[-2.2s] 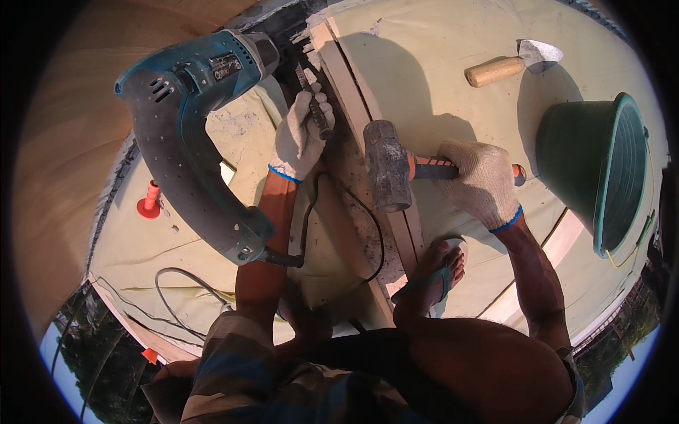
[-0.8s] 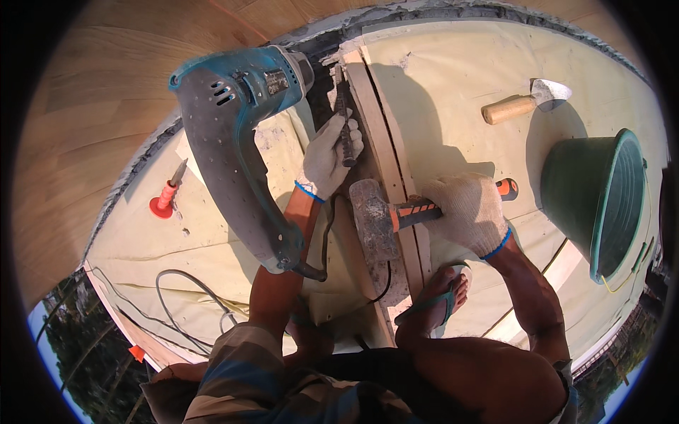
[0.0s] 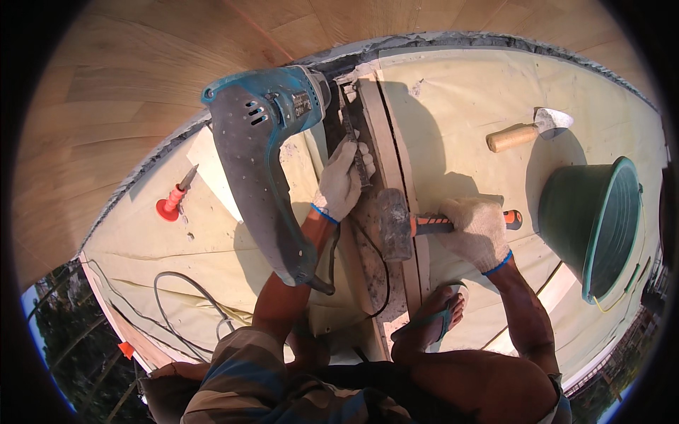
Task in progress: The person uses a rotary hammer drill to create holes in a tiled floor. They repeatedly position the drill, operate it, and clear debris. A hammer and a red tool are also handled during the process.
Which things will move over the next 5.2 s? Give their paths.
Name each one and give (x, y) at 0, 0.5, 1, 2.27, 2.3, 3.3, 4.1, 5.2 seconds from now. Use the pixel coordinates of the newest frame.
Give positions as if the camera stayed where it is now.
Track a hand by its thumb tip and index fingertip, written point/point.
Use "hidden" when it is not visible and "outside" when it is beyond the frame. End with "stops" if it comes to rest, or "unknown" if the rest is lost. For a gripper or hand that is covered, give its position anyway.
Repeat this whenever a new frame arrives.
club hammer with orange and black handle: (422, 224) (416, 209) (409, 193) (416, 285) (417, 273) (404, 192) (408, 204) (419, 232)
steel rebar chisel: (354, 143) (359, 140) (354, 137) (353, 142) (355, 141) (361, 126) (362, 132) (361, 138)
left hand: (347, 144)/(357, 135) (356, 143)/(368, 134) (342, 136)/(354, 127) (337, 137)/(362, 127) (337, 136)/(362, 126) (354, 134)/(370, 129) (353, 127)/(369, 125) (351, 126)/(365, 125)
right hand: (441, 225)/(447, 216) (434, 213)/(437, 202) (426, 201)/(434, 194) (425, 241)/(432, 233) (426, 238)/(429, 229) (425, 200)/(423, 181) (421, 211)/(423, 193) (422, 220)/(428, 207)

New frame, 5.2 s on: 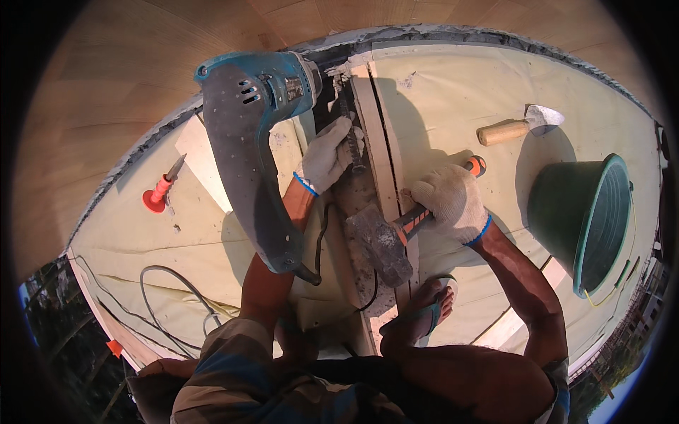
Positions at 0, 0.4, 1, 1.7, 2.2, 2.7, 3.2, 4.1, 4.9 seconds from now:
club hammer with orange and black handle: (407, 224) (406, 236) (399, 218) (414, 227) (410, 206) (420, 221) (428, 230) stops
steel rebar chisel: (350, 129) (351, 129) (350, 116) (348, 113) (326, 131) (341, 131) (346, 144) (331, 132) (334, 132)
left hand: (340, 117)/(355, 117) (341, 117)/(356, 118) (338, 102)/(356, 105) (336, 99)/(350, 102) (319, 120)/(321, 121) (343, 129)/(344, 134) (345, 124)/(348, 130) (337, 130)/(341, 135) (338, 133)/(342, 142)
right hand: (410, 211)/(417, 198) (410, 218)/(412, 206) (414, 211)/(419, 203) (420, 219)/(423, 203) (417, 208)/(425, 200) (428, 226)/(434, 218) (425, 237)/(437, 234) stops

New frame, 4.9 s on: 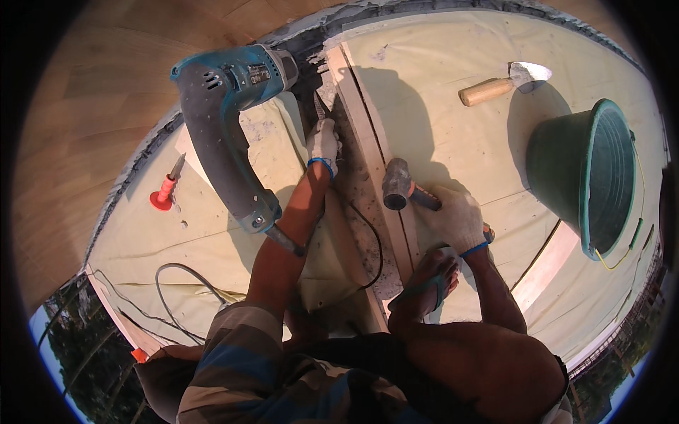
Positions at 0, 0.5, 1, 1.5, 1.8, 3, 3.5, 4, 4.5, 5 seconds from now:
teal and grey rotary hammer drill: (223, 95) (223, 95) (223, 95) (223, 95) (223, 95) (223, 95) (223, 99) (234, 98) (226, 95) (244, 66)
club hammer with orange and black handle: (419, 194) (418, 194) (418, 195) (417, 196) (411, 193) (488, 158) (491, 166) stops
steel rebar chisel: (323, 117) (337, 144) (344, 159) (326, 126) (321, 130) (453, 118) stops
left hand: (325, 116)/(331, 124) (350, 148)/(355, 154) (349, 159)/(357, 164) (336, 135)/(339, 141) (322, 134)/(328, 141) (423, 152)/(419, 128) (188, 97)/(214, 95) (158, 72)/(232, 81) (179, 91)/(206, 99) (215, 101)/(216, 117)
right hand: (419, 203)/(432, 200) (418, 201)/(434, 203) (417, 201)/(433, 202) (419, 202)/(431, 200) (414, 200)/(426, 197) (481, 170)/(495, 157) (260, 201)/(259, 187) (242, 206)/(252, 196) (215, 231)/(234, 187) (248, 241)/(267, 200)

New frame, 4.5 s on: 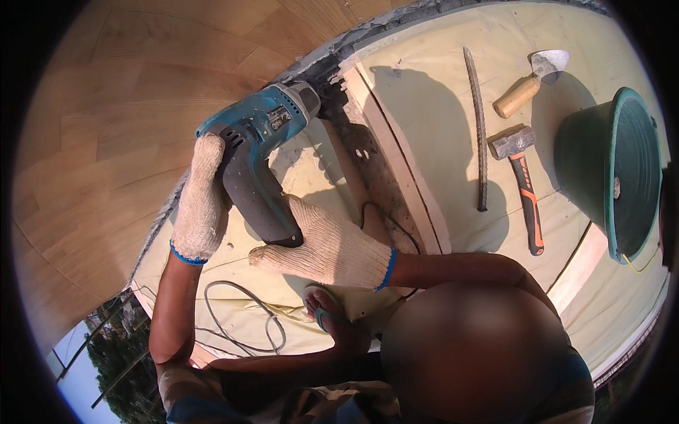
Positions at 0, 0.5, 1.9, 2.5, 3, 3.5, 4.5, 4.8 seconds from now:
teal and grey rotary hammer drill: (253, 146) (259, 138) (252, 148) (251, 151) (270, 143) (274, 140) (264, 145) (261, 152)
left hand: (208, 139)/(237, 136) (244, 151)/(248, 157) (255, 196)/(235, 166) (174, 148)/(235, 141) (250, 109)/(301, 108) (275, 99)/(307, 91) (267, 127)/(295, 112) (270, 129)/(309, 122)
right hand: (259, 260)/(274, 218) (288, 272)/(304, 230) (249, 286)/(256, 239) (255, 280)/(267, 240) (281, 260)/(288, 234) (266, 209)/(282, 217) (259, 257)/(267, 244) (245, 258)/(260, 242)

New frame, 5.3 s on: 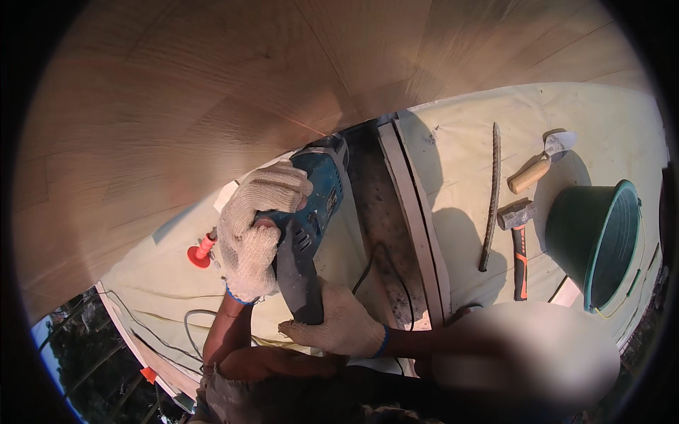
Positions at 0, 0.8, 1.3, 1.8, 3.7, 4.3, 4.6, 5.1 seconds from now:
teal and grey rotary hammer drill: (312, 210) (304, 212) (298, 213) (280, 207) (300, 192) (285, 206) (276, 201) (282, 197)
left hand: (277, 245)/(290, 211) (274, 245)/(291, 226) (262, 244)/(285, 205) (253, 235)/(272, 197) (255, 167)/(254, 155) (221, 205)/(232, 179) (228, 229)/(227, 191) (213, 215)/(222, 165)
right hand: (283, 329)/(293, 292) (344, 148)/(333, 136) (349, 152)/(350, 139) (354, 143)/(339, 148) (338, 119)/(314, 123) (348, 133)/(324, 131) (345, 166)/(318, 166) (311, 224)/(267, 230)

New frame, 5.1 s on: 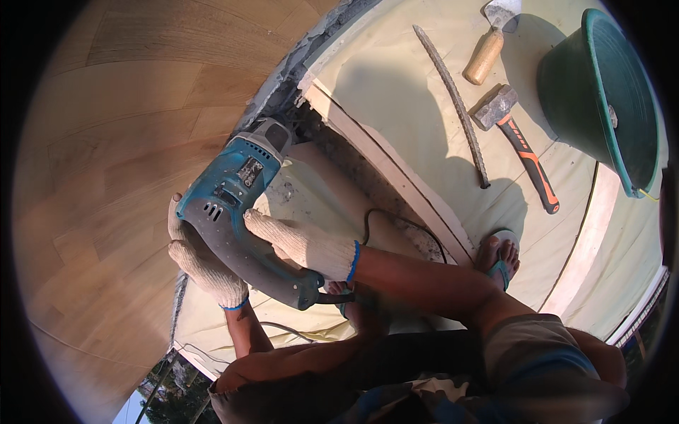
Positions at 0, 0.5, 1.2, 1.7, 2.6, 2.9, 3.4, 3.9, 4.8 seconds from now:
teal and grey rotary hammer drill: (230, 201) (234, 203) (279, 179) (305, 133) (305, 156) (319, 148) (259, 187) (242, 191) (251, 176)
left hand: (179, 239)/(182, 199) (263, 232)/(259, 221) (286, 154)/(306, 138) (290, 133)/(300, 103) (280, 125)/(289, 105) (281, 129)/(294, 105) (231, 194)/(261, 193) (169, 187)/(171, 165) (224, 160)/(236, 156)
right hand: (249, 213)/(237, 233) (258, 261)/(258, 252) (259, 275)/(271, 242) (313, 246)/(325, 215) (305, 260)/(318, 232) (334, 257)/(345, 222) (280, 270)/(297, 219) (255, 271)/(269, 215) (243, 265)/(272, 211)

